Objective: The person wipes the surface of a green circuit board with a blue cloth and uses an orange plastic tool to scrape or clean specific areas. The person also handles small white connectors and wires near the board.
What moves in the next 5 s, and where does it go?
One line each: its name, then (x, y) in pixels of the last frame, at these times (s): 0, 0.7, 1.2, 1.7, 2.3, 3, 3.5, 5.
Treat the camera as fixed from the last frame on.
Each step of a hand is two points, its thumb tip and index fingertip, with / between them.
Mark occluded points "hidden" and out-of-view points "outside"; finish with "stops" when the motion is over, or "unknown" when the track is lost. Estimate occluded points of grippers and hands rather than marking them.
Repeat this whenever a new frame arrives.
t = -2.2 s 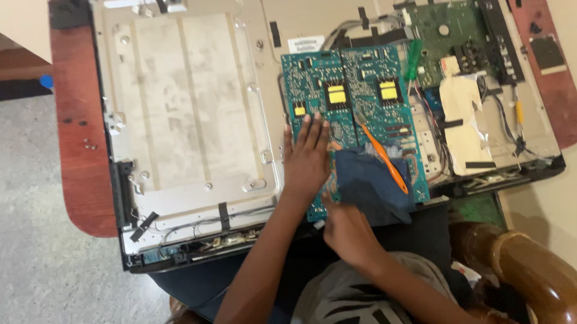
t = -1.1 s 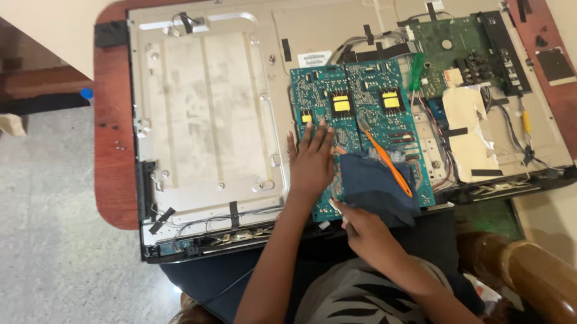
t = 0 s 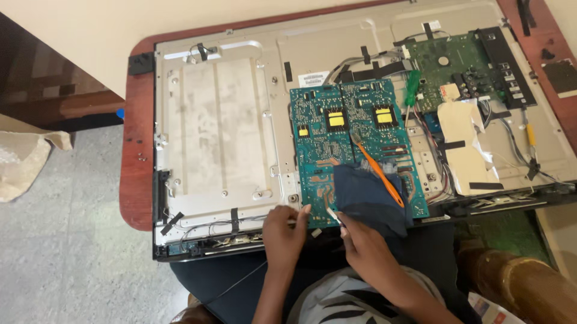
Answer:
small metal scraper with black grip: (335, 217) (336, 213) (331, 211) (325, 212) hidden hidden hidden hidden
left hand: (307, 211)/(296, 221) (306, 207)/(299, 213) (307, 207)/(300, 212) (308, 208)/(295, 178) (308, 216)/(301, 181) stops
right hand: (344, 233)/(339, 214) (339, 229)/(337, 211) (333, 237)/(325, 208) (331, 230)/(323, 208) (329, 226)/(320, 206) (326, 226)/(319, 205) (327, 225)/(320, 205) (330, 234)/(320, 210)

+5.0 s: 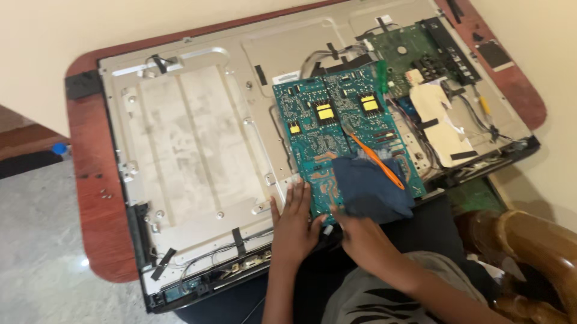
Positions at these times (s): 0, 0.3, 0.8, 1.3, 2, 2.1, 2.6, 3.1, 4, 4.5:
left hand: (324, 216)/(305, 184) (324, 218)/(305, 185) (322, 216)/(305, 186) (321, 215)/(303, 187) (323, 216)/(300, 165) (321, 219)/(303, 165) stops
right hand: (347, 232)/(331, 210) (342, 225)/(329, 200) (344, 237)/(330, 208) (340, 227)/(329, 208) (345, 233)/(330, 205) (341, 234)/(330, 205) (338, 235)/(330, 205) (334, 226)/(328, 192) (338, 221)/(330, 198) (339, 220)/(329, 199)

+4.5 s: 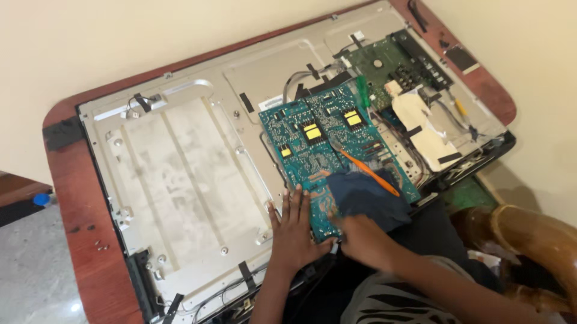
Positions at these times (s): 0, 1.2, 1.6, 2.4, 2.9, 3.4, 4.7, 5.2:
left hand: (333, 243)/(305, 194) (332, 241)/(302, 193) (334, 243)/(302, 194) (335, 239)/(303, 191) (334, 241)/(303, 192) (333, 238)/(301, 191) (329, 249)/(301, 194) (318, 249)/(297, 195)
right hand: (345, 244)/(332, 223) (341, 247)/(333, 221) (347, 243)/(329, 221) (341, 246)/(333, 222) (344, 242)/(332, 218) (340, 234)/(330, 220) (359, 217)/(330, 220) (348, 213)/(322, 218)

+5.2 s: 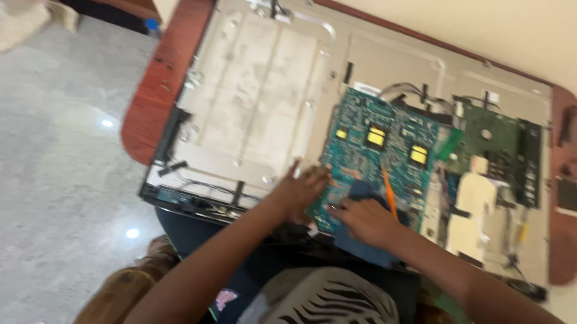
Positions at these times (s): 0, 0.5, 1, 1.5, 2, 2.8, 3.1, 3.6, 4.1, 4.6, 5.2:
small metal scraper with black grip: hidden hidden hidden (338, 218) hidden hidden (345, 223) (348, 229) (350, 235) (320, 225) (318, 241)
left hand: (306, 227)/(328, 177) (309, 230)/(330, 176) (314, 232)/(333, 177) (327, 227)/(337, 175) (331, 228)/(340, 179) (332, 212)/(339, 179) (333, 211)/(340, 177) (332, 211)/(340, 179) (330, 210)/(338, 177) (315, 211)/(311, 220) (307, 219)/(306, 229)
right hand: (353, 225)/(331, 210) (352, 228)/(330, 216) (342, 227)/(331, 216) (338, 221)/(340, 220) (345, 237)/(342, 218) (344, 236)/(342, 219) (347, 234)/(344, 213) (344, 237)/(339, 218) (351, 245)/(359, 224) (326, 239)/(326, 220) (328, 251)/(322, 234)

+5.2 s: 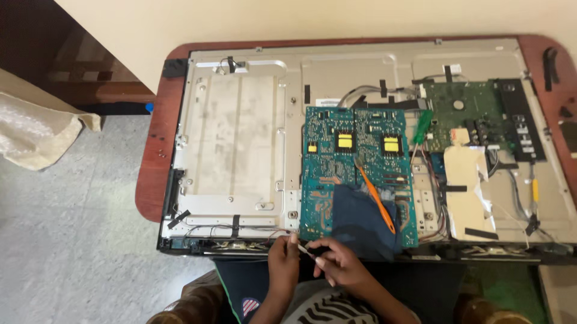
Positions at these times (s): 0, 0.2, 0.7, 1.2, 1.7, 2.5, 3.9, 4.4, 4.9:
small metal scraper with black grip: (309, 254) (311, 248) (328, 246) (326, 240) (316, 224) (318, 225) hidden hidden hidden
left hand: (293, 236)/(298, 245) (293, 231)/(299, 245) (322, 260)/(317, 268) (312, 263)/(302, 265) (308, 241)/(298, 204) (303, 243)/(306, 193) stops
right hand: (319, 260)/(312, 246) (318, 258)/(314, 253) (330, 247)/(331, 239) (325, 240)/(327, 228) (322, 251)/(318, 226) (335, 249)/(318, 221) (343, 237)/(314, 219) (345, 231)/(316, 218) (323, 249)/(314, 223)

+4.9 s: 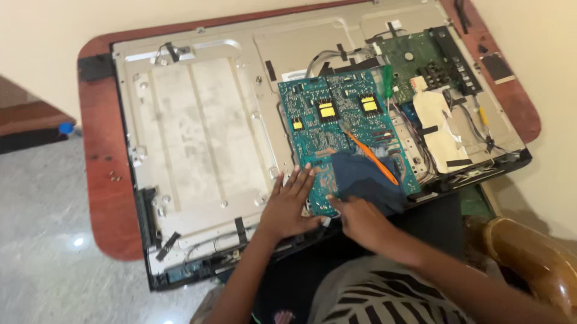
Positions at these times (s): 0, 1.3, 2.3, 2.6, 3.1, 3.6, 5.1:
left hand: (321, 220)/(311, 170) (323, 220)/(319, 179) (321, 221)/(319, 178) (323, 219)/(319, 176) (322, 217)/(319, 174) (321, 217)/(321, 176) (322, 198)/(317, 180)
right hand: (346, 220)/(328, 197) (346, 222)/(335, 199) (336, 213)/(328, 194) (344, 217)/(334, 197) (349, 225)/(335, 202) (339, 217)/(335, 193) (348, 216)/(343, 195)

